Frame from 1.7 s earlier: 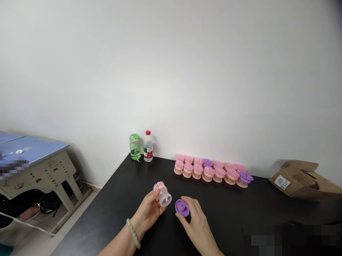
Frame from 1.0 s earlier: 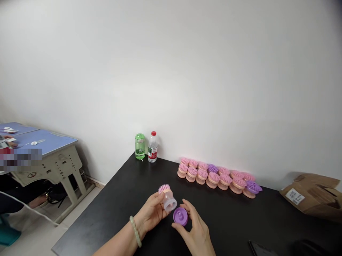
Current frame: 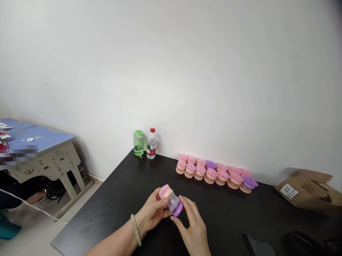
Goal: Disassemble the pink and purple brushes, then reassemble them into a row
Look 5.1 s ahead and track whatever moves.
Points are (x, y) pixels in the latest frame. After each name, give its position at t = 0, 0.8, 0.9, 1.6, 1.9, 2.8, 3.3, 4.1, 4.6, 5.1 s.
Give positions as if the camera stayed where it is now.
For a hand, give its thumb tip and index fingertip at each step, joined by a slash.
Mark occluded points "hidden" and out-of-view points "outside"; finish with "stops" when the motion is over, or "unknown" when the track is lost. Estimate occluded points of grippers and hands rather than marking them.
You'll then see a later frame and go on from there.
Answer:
pink brush head: (166, 192) (167, 193) (167, 193) (167, 194) (168, 196) (167, 197) (167, 200) (164, 193) (167, 196) (167, 197)
clear plastic brush body: (173, 203) (174, 202) (174, 202) (174, 202) (176, 203) (176, 206) (176, 209) (172, 201) (175, 207) (174, 210)
left hand: (169, 200)/(168, 193) (173, 201)/(168, 196) (173, 202)/(168, 197) (172, 200)/(170, 197) (177, 207)/(167, 200) (171, 212)/(170, 190) (171, 217)/(170, 194) (168, 201)/(168, 186) (171, 207)/(171, 193) (169, 213)/(171, 195)
right hand: (176, 213)/(180, 197) (177, 212)/(180, 194) (177, 212)/(180, 194) (176, 213)/(180, 195) (178, 212)/(181, 194) (175, 218)/(182, 199) (174, 216)/(180, 203) (169, 216)/(177, 197) (171, 214)/(174, 198) (175, 210)/(170, 206)

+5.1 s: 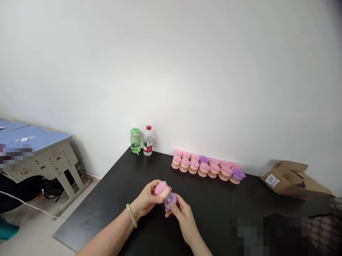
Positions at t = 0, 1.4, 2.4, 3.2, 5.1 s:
pink brush head: (162, 189) (164, 189) (162, 191) (161, 191) (170, 152)
clear plastic brush body: (169, 200) (169, 201) (171, 196) (170, 195) (169, 156)
purple round cap: (172, 203) (171, 204) (176, 198) (175, 197) (169, 159)
left hand: (164, 202)/(166, 187) (168, 198)/(164, 191) (170, 203)/(165, 180) (169, 203)/(167, 187) (153, 186)/(156, 170)
right hand: (170, 200)/(166, 197) (174, 194)/(169, 201) (174, 195)/(170, 192) (172, 201)/(175, 187) unknown

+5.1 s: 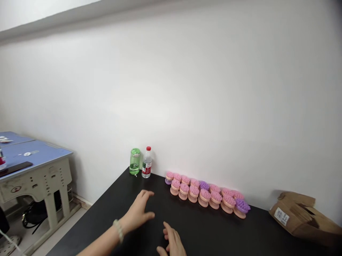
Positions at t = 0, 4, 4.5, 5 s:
purple brush head: (204, 186) hidden (204, 185) (177, 232)

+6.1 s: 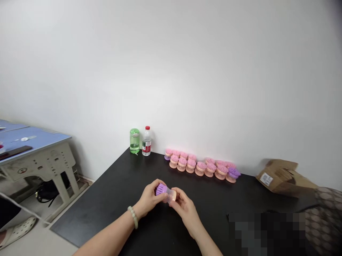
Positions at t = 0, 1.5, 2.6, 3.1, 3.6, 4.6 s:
purple brush head: (161, 190) (165, 195) (162, 199) (159, 184) (157, 168) (155, 168)
clear plastic brush body: (168, 195) (173, 200) (170, 202) (193, 192) (187, 194) (136, 188)
peach round cap: (174, 196) (178, 202) hidden (171, 202) (171, 202) (126, 186)
left hand: (170, 195)/(166, 188) (172, 206)/(169, 191) (166, 186)/(163, 195) (159, 189)/(161, 178) (155, 174)/(158, 161) (122, 189)/(131, 181)
right hand: (171, 199)/(170, 191) (172, 205)/(169, 193) (176, 205)/(171, 200) (188, 194)/(193, 186) (183, 197)/(186, 190) (139, 194)/(138, 187)

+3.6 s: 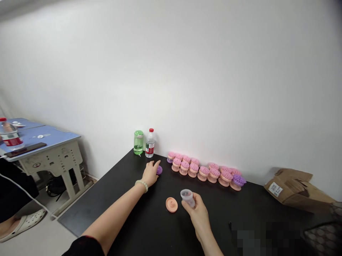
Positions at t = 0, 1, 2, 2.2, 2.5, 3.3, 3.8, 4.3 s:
pink brush head: (171, 156) (171, 156) (167, 156) (162, 159) (163, 159) (161, 219) (183, 202) (174, 214)
clear plastic brush body: (170, 159) (170, 159) (167, 161) (161, 164) (160, 161) (154, 213) (158, 194) (152, 179)
purple round cap: (169, 161) (169, 161) (167, 163) (161, 165) (157, 162) (150, 214) (153, 196) (157, 183)
clear plastic brush body: (188, 198) (139, 189) hidden hidden hidden (134, 185) stops
peach round cap: (172, 205) (128, 185) (123, 185) stops
left hand: (156, 176)/(161, 163) (124, 188)/(133, 181) (141, 184)/(147, 174) (141, 184)/(147, 174) (144, 184)/(146, 172) (153, 195)/(155, 215) (159, 200)/(155, 193) (159, 187)/(154, 178)
right hand: (184, 201)/(187, 194) (140, 194)/(140, 188) (167, 158)/(167, 156) (164, 162)/(163, 158) (161, 164)/(163, 159) (165, 220)/(158, 213) (178, 206)/(183, 197) (172, 224)/(171, 207)

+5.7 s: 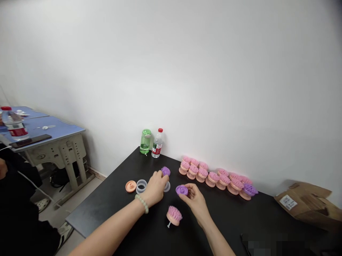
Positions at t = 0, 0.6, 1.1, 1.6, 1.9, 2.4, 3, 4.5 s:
pink brush head: (174, 215) (174, 215) (174, 215) (179, 225) (176, 217) (138, 195) (131, 192) (127, 190)
clear plastic brush body: (167, 186) (163, 178) (161, 172) stops
purple round cap: (182, 190) (172, 181) (169, 178) stops
left hand: (159, 189)/(167, 184) (155, 177)/(159, 172) (158, 177)/(161, 167) (180, 242)/(182, 215) (170, 223)/(178, 210) (137, 202)/(140, 189) (134, 192)/(133, 184) (173, 206)/(180, 191)
right hand: (180, 195)/(184, 189) (171, 186)/(173, 180) (169, 184)/(169, 172) (186, 200)/(186, 195) (189, 210)/(188, 205) (188, 215)/(185, 207) (187, 217)/(184, 212) (182, 167)/(185, 163)

